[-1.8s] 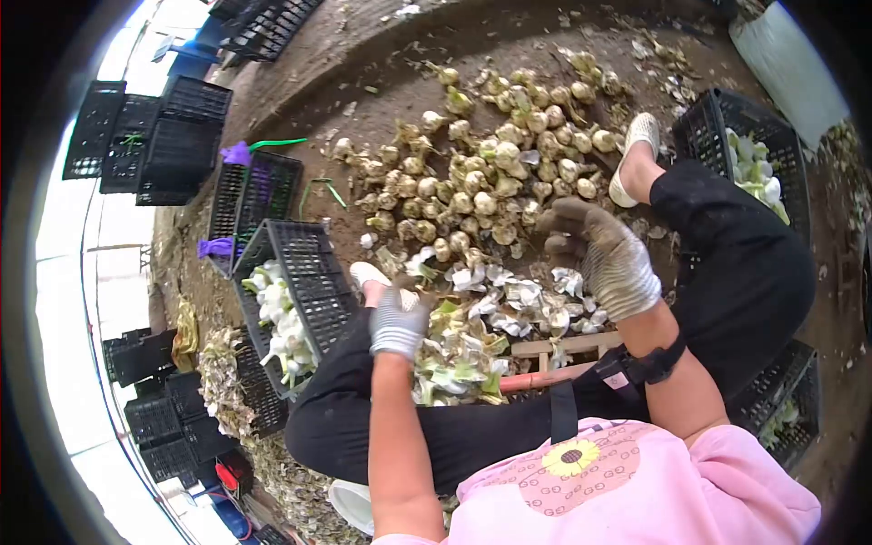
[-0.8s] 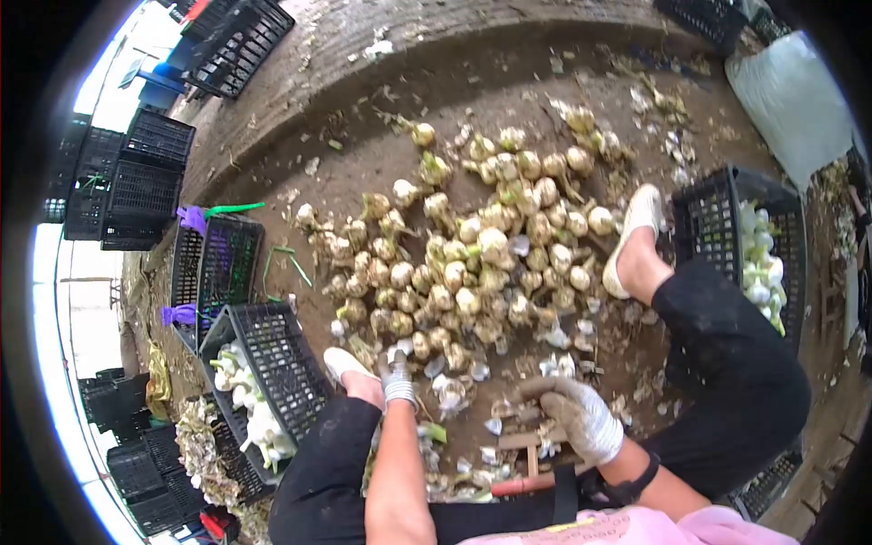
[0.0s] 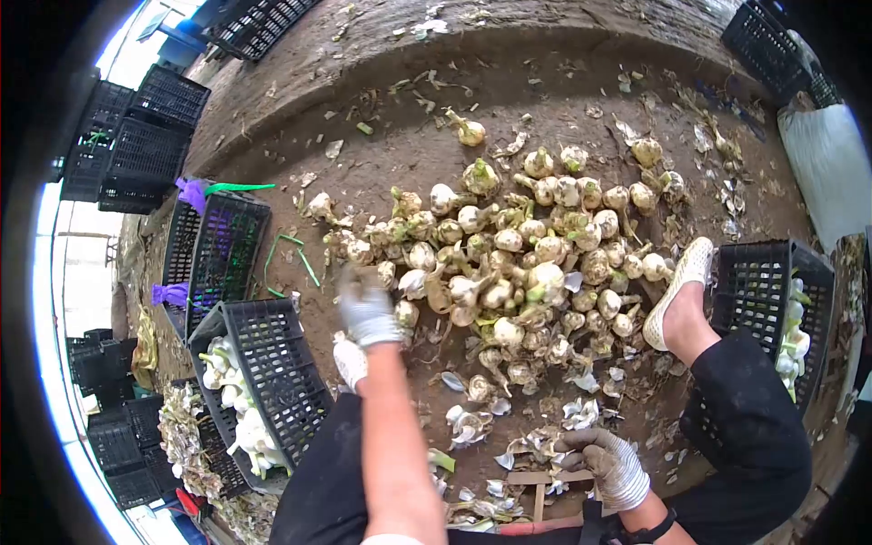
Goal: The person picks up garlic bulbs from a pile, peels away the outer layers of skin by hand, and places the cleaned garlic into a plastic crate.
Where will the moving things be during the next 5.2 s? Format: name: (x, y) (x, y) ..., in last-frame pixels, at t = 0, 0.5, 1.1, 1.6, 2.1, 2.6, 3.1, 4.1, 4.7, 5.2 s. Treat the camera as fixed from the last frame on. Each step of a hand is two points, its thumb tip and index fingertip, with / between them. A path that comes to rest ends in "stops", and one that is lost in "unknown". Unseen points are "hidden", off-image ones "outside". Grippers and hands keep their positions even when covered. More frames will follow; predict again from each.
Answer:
garlic bulb with green stem: hidden hidden hidden hidden hidden hidden hidden (572, 523) (586, 530) (594, 538)
left hand: (381, 265)/(365, 263) (411, 221)/(394, 214) (343, 279)/(325, 272) (454, 264)/(437, 254) (326, 200)/(303, 193) (428, 240)/(411, 219) (664, 225)/(669, 193) (563, 526)/(558, 523) (592, 526)/(600, 533) outside/(573, 502)
right hand: (589, 446)/(572, 440) (585, 414)/(569, 414) (591, 423)/(576, 421) (596, 441)/(576, 437) (597, 406)/(584, 408) (586, 431)/(566, 426) (740, 269)/(727, 260) (585, 542)/(581, 507) (605, 515)/(592, 490) (623, 534)/(614, 523)

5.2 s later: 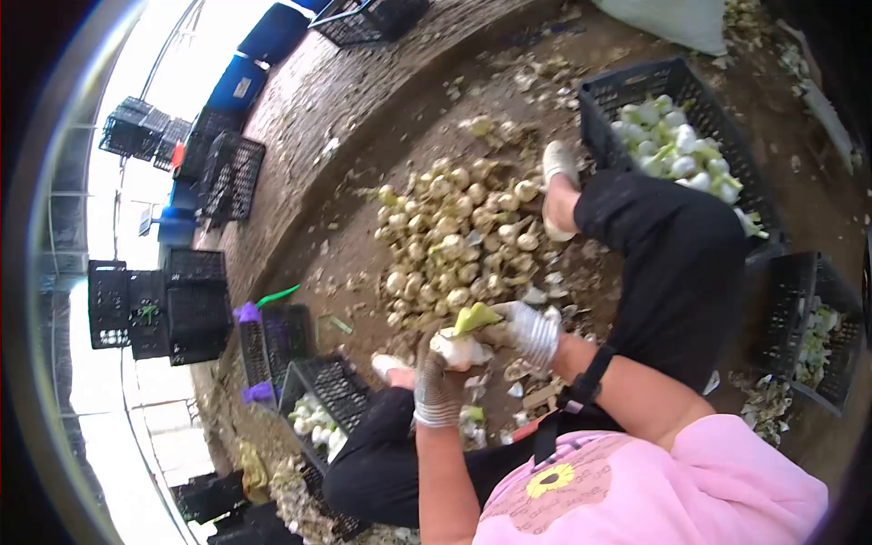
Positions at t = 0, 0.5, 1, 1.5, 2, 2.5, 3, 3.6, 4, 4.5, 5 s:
garlic bulb with green stem: (459, 349) (460, 337) (460, 325) (458, 346) (452, 342) (458, 362) (456, 347) (463, 358) (463, 369) (470, 339) (470, 338)
left hand: (435, 356)/(438, 330) (455, 292)/(466, 275) (447, 356)/(423, 338) (432, 353)/(432, 352) (446, 361)/(427, 354) (431, 355)/(430, 354) (426, 365)/(412, 355) (433, 357)/(432, 355) (435, 370)/(430, 372) (451, 373)/(431, 363) (464, 362)/(439, 343)
right hand: (476, 338)/(464, 332) (508, 292)/(500, 282) (464, 341)/(457, 310) (466, 360)/(455, 334) (462, 354)/(453, 327) (468, 372)/(450, 348) (463, 352)/(449, 326) (472, 371)/(454, 337) (469, 349)/(457, 355) (486, 308)/(463, 337) (494, 299)/(462, 336)

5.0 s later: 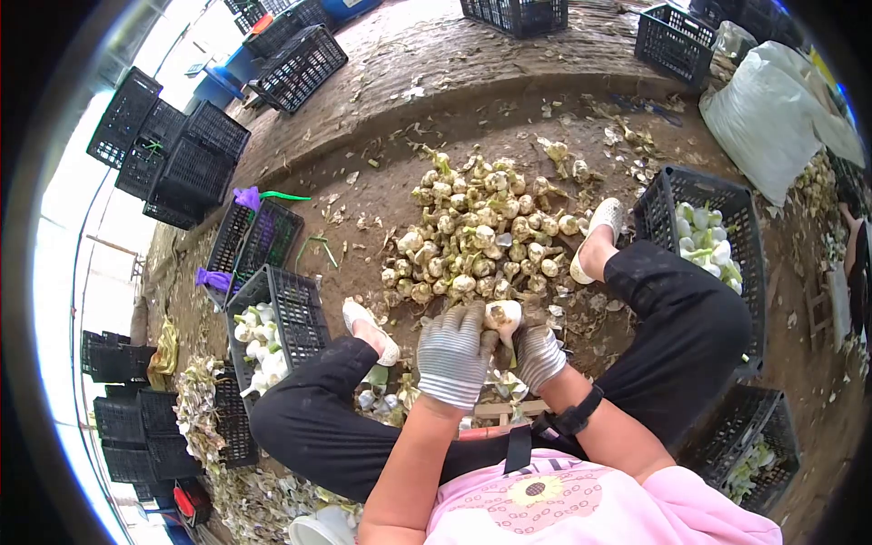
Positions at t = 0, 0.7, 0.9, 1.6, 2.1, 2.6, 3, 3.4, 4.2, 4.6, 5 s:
garlic bulb with green stem: hidden hidden hidden hidden hidden (411, 252) (480, 320) (488, 336) (468, 331) (433, 335) (474, 325)
left hand: (489, 337)/(477, 307) (440, 298)/(447, 303) (438, 344)/(428, 322) (336, 312)/(350, 309) (413, 242)/(399, 239) (411, 248)/(400, 244) (474, 332)/(473, 300) (501, 354)/(480, 312) (472, 330)/(462, 308) (432, 326)/(425, 311) (496, 349)/(461, 304)
right hand: (542, 293)/(488, 313) (541, 292)/(494, 314) (540, 294)/(494, 315) (466, 341)/(459, 346) (502, 302)/(493, 307) (496, 293)/(490, 299) (494, 299)/(488, 301) (498, 312)/(494, 313) (491, 332)/(486, 329) (478, 356)/(478, 319) (484, 339)/(479, 317)

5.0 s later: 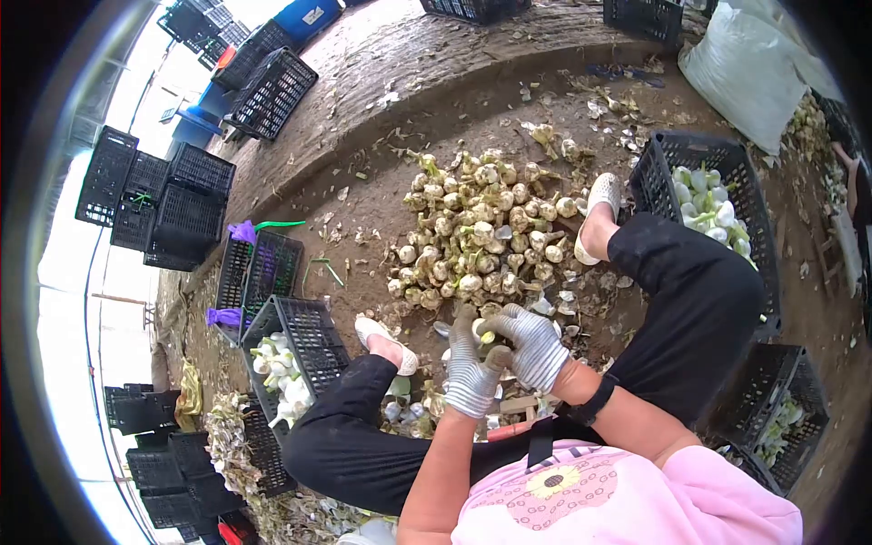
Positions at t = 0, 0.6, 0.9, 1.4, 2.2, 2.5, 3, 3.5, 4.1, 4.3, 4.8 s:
garlic bulb with green stem: (482, 331) (492, 339) (499, 339) (484, 348) (448, 346) (483, 342) (485, 349) (483, 342) (467, 349) (457, 354) (584, 226)
left hand: (508, 354)/(467, 310) (504, 361)/(474, 327) (508, 360)/(480, 326) (497, 365)/(470, 330) (425, 341)/(444, 319) (480, 361)/(455, 327) (458, 343)/(457, 339) (382, 340)/(387, 339) (439, 339)/(443, 320) (480, 353)/(460, 333) (458, 319)/(458, 315)
right hand: (494, 344)/(487, 324) (509, 322)/(499, 317) (510, 318)/(501, 315) (501, 342)/(496, 333) (510, 342)/(503, 327) (490, 359)/(479, 327) (498, 366)/(484, 336) (503, 345)/(478, 330) (481, 355)/(472, 343) (473, 363)/(467, 357) (578, 252)/(566, 244)

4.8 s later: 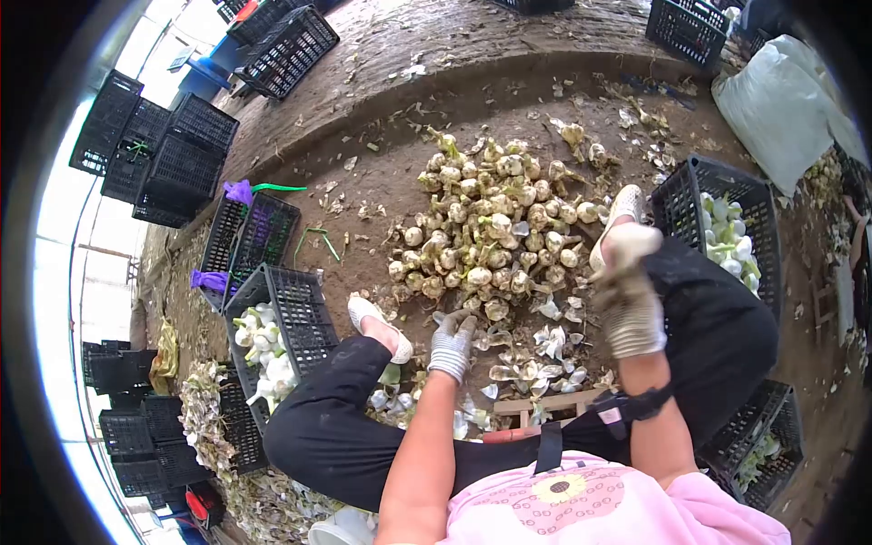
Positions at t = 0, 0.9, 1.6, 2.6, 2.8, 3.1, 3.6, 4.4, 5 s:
garlic bulb with long green stem: hidden hidden (516, 356) (482, 346) (442, 354) (505, 344) (519, 350) (532, 332) (531, 333)
left hand: (471, 316)/(469, 311) (452, 270)/(446, 270) (533, 369)/(503, 326) (481, 337)/(472, 318) (405, 339)/(437, 322) (490, 389)/(471, 320) (494, 353)/(494, 349) (442, 364)/(432, 355) (532, 351)/(521, 323)
right hand: (621, 270)/(608, 258) (507, 315)/(510, 294) (527, 333)/(525, 331) (521, 346)/(513, 339) (528, 357)/(518, 331) (516, 365)/(502, 328) (523, 369)/(515, 334) (561, 346)/(514, 334) (540, 353)/(519, 361)

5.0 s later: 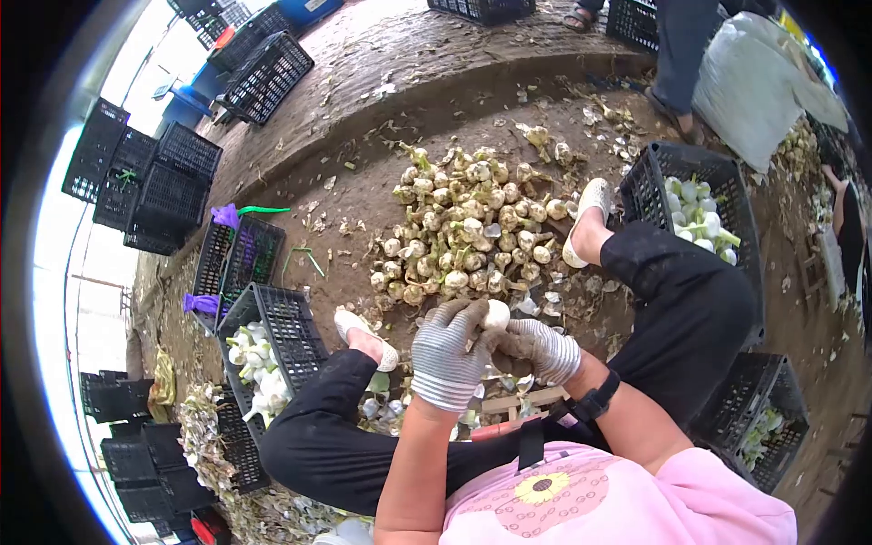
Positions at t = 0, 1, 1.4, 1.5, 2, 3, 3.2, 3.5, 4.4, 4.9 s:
garlic bulb with long green stem: (493, 316) (497, 309) (691, 193) hidden hidden hidden hidden hidden hidden hidden
garlic bulb with short stem: hidden hidden hidden hidden (418, 240) (483, 335) (488, 333) (474, 335) (424, 349) (483, 341)
left hand: (495, 332)/(481, 306) (478, 323)/(468, 311) (488, 330)/(489, 327) (483, 334)/(489, 329) (433, 258)/(428, 244) (503, 350)/(469, 311) (502, 350)/(477, 310) (490, 348)/(467, 317) (388, 347)/(409, 320) (466, 347)/(463, 341)
right hand: (504, 333)/(487, 345) (508, 326)/(491, 330) (598, 264)/(564, 245) (532, 290)/(515, 287) (496, 291)/(488, 294) (493, 315)/(489, 314) (498, 311)/(491, 310) (490, 329)/(484, 321) (473, 366)/(462, 333) (483, 354)/(483, 332)

